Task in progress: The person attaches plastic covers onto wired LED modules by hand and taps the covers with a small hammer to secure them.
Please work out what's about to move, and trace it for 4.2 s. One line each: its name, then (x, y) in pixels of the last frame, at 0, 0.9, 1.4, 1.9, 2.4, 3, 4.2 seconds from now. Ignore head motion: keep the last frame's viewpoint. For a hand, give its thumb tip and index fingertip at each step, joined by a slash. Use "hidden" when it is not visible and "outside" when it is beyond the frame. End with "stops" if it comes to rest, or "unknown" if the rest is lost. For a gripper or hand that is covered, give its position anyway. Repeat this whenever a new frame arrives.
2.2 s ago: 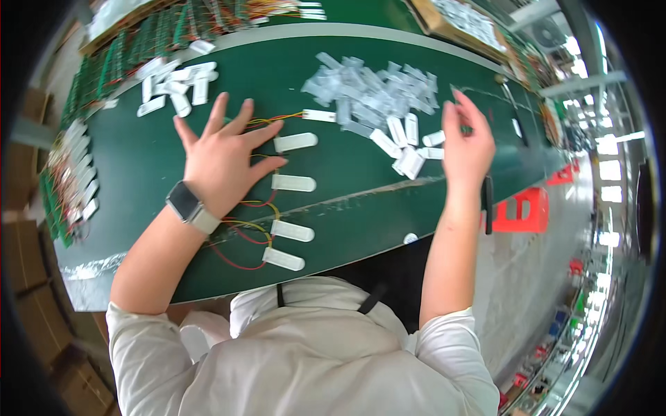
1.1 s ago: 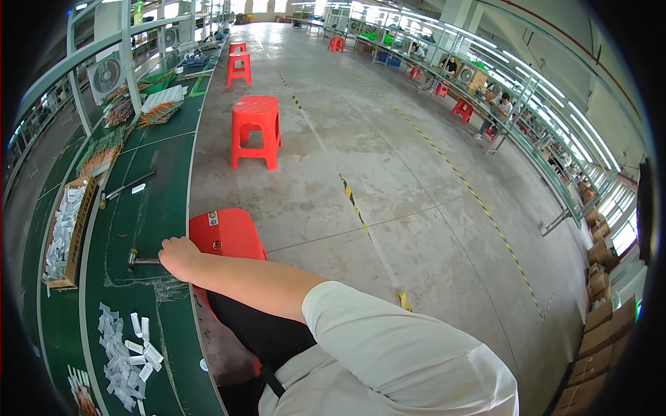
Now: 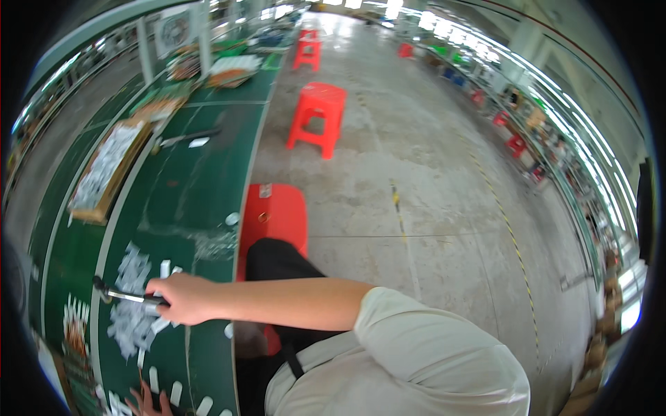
small hammer with black grip: (135, 297) (162, 358) (162, 349) (197, 251) (198, 230) (206, 226) (206, 226)
green circuit board with five wired LED modules: (175, 404) (175, 404) (175, 404) (175, 404) (175, 404) (184, 414) (182, 415)
left hand: (164, 397)/(143, 383) (171, 379)/(149, 369) (171, 379)/(149, 368) (171, 384)/(148, 372) (162, 413)/(141, 402) outside (149, 396)/(145, 397)
right hand: (160, 309)/(153, 295) (196, 356)/(190, 347) (192, 347)/(179, 337) (224, 256)/(217, 241) (199, 235)/(189, 226) (147, 355)/(142, 348) (139, 359)/(135, 360)

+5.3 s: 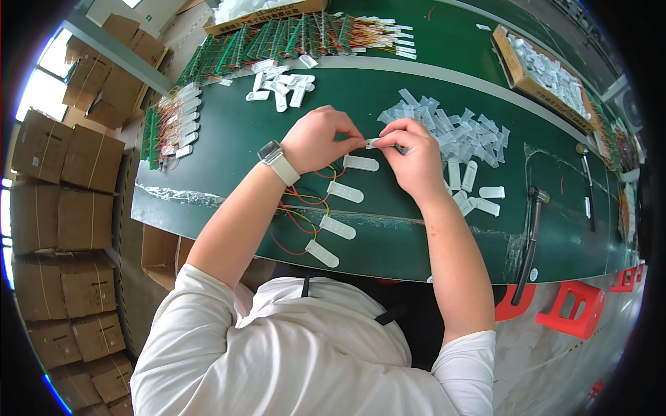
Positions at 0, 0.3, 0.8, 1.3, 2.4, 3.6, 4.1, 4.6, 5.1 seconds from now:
green circuit board with five wired LED modules: (312, 187) (302, 189) (294, 180) (297, 184) (293, 190) (293, 195) stops
white plastic module housing: (436, 180) (436, 180) (436, 180) (436, 186) (353, 136) (347, 138) stops
left hand: (357, 144)/(359, 139) (352, 151)/(355, 147) (325, 120)/(325, 122) (317, 125)/(322, 121) (326, 137)/(338, 134) (322, 132)/(328, 129) (325, 136)/(331, 133) (329, 136)/(333, 129) (328, 144)/(336, 126)
right hand: (381, 146)/(376, 143) (381, 144)/(376, 145) (454, 157)/(462, 136) (437, 200)/(449, 189) (366, 149)/(354, 138) (360, 150)/(354, 140) (361, 150)/(352, 140) (359, 148)/(353, 141) (358, 145)/(348, 134)

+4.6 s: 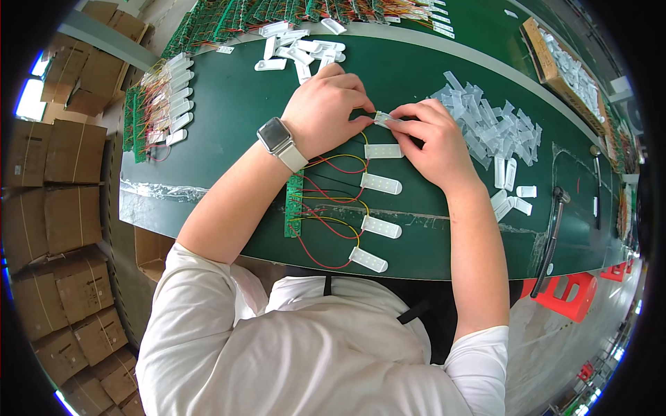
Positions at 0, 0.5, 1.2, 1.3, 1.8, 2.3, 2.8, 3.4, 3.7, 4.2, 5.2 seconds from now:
green circuit board with five wired LED modules: (324, 190) (324, 189) (328, 183) (327, 183) (325, 183) (325, 183) (325, 183) (324, 184) (324, 183) (324, 185) (337, 175)
left hand: (362, 117)/(367, 109) (362, 126)/(371, 105) (358, 112)/(366, 96) (361, 116)/(368, 99) (365, 127)/(372, 99) (368, 129)/(374, 95) (362, 127)/(366, 97) (367, 129)/(378, 98) (367, 129)/(379, 100) (372, 134)/(380, 98) unknown
right hand: (398, 133)/(392, 125) (396, 128)/(385, 116) (395, 129)/(384, 117) (395, 128)/(384, 115) (394, 127)/(383, 115) (392, 125)/(386, 113) (392, 125)/(384, 113) (392, 126)/(384, 113) (391, 126)/(384, 113) (391, 123)/(387, 114) (523, 167)/(528, 155)

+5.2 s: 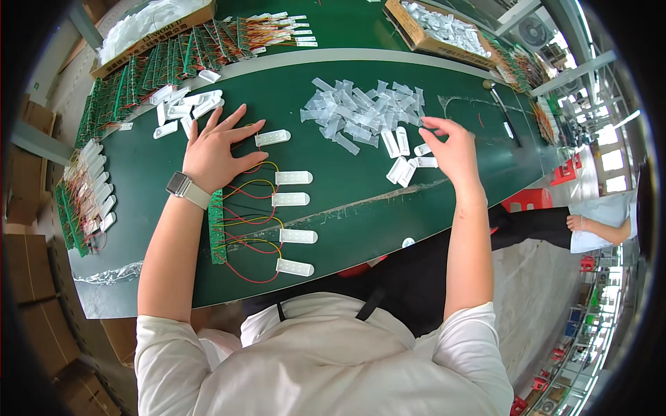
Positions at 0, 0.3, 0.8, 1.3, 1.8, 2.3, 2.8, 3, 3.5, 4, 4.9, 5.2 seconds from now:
translucent plastic cover: hidden hidden (371, 106) (339, 179) (336, 181) (334, 183) (340, 183) (345, 180) (351, 176) (349, 175) (344, 177) (345, 181)
right hand: (417, 129)/(419, 117) (361, 125)/(367, 112) (365, 105)/(367, 105) (335, 182)/(340, 176) (336, 187)/(336, 179) (327, 189)/(333, 176) (338, 192)/(339, 182) (343, 189)/(345, 180) (348, 185)/(353, 175) (345, 182)/(347, 172) (346, 186)/(344, 176) (351, 186)/(349, 182)

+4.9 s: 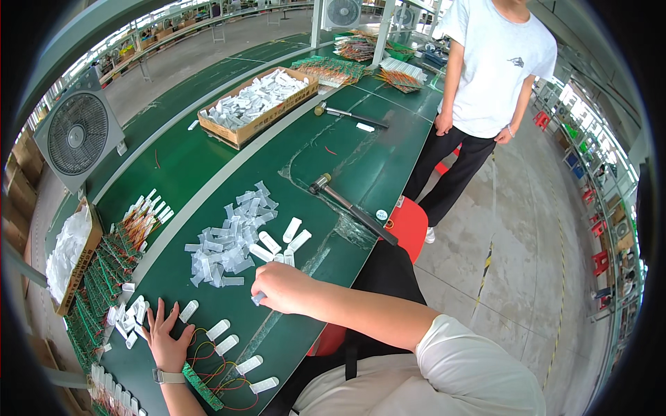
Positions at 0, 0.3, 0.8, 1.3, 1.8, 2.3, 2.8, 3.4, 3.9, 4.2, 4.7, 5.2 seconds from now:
translucent plastic cover: (258, 297) (259, 302) (231, 281) (197, 300) stops
left hand: (193, 332)/(176, 306) (194, 334)/(177, 308) (204, 321)/(184, 298) unknown
right hand: (264, 303)/(258, 297) (265, 301)/(262, 300) (231, 290)/(222, 279) (202, 306)/(193, 297) (202, 307)/(194, 298) (193, 310)/(190, 297) (193, 308)/(196, 293) (192, 304)/(187, 292) (189, 303)/(178, 297) (191, 305)/(181, 299) (194, 308)/(183, 293) (193, 309)/(185, 294)

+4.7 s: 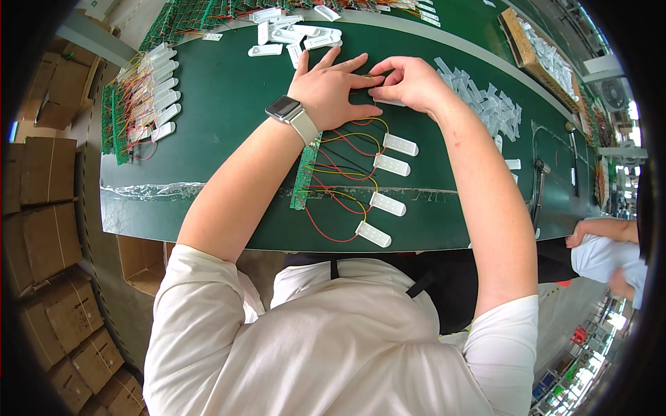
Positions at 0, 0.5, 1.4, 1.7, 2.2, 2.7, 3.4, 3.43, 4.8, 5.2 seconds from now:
green circuit board with five wired LED modules: (333, 164) (333, 164) (333, 164) (333, 164) (327, 159) (316, 151) (301, 138) (300, 137) (112, 163) (119, 117)
white plastic module housing: (388, 100) (388, 100) (388, 100) (388, 100) (369, 102) (370, 101) (437, 133) (437, 133) hidden hidden
translucent plastic cover: (388, 99) (385, 100) (386, 99) (382, 97) (364, 101) (365, 99) (437, 133) (437, 133) hidden hidden
left hand: (376, 116)/(376, 80) (376, 115)/(378, 79) (373, 115)/(375, 80) (369, 117)/(370, 81) (351, 89)/(354, 52) (289, 113)/(291, 79) (276, 134)/(266, 109) (275, 133)/(265, 108) (86, 137)/(90, 120) (103, 108)/(97, 99)
right hand: (369, 97)/(371, 76) (368, 97)/(374, 80) (367, 96)/(373, 80) (374, 92)/(380, 74) (365, 112)/(369, 100) (356, 109)/(363, 98) (434, 191)/(440, 177) (445, 209)/(451, 198) (487, 238)/(498, 228) (479, 243)/(493, 231)

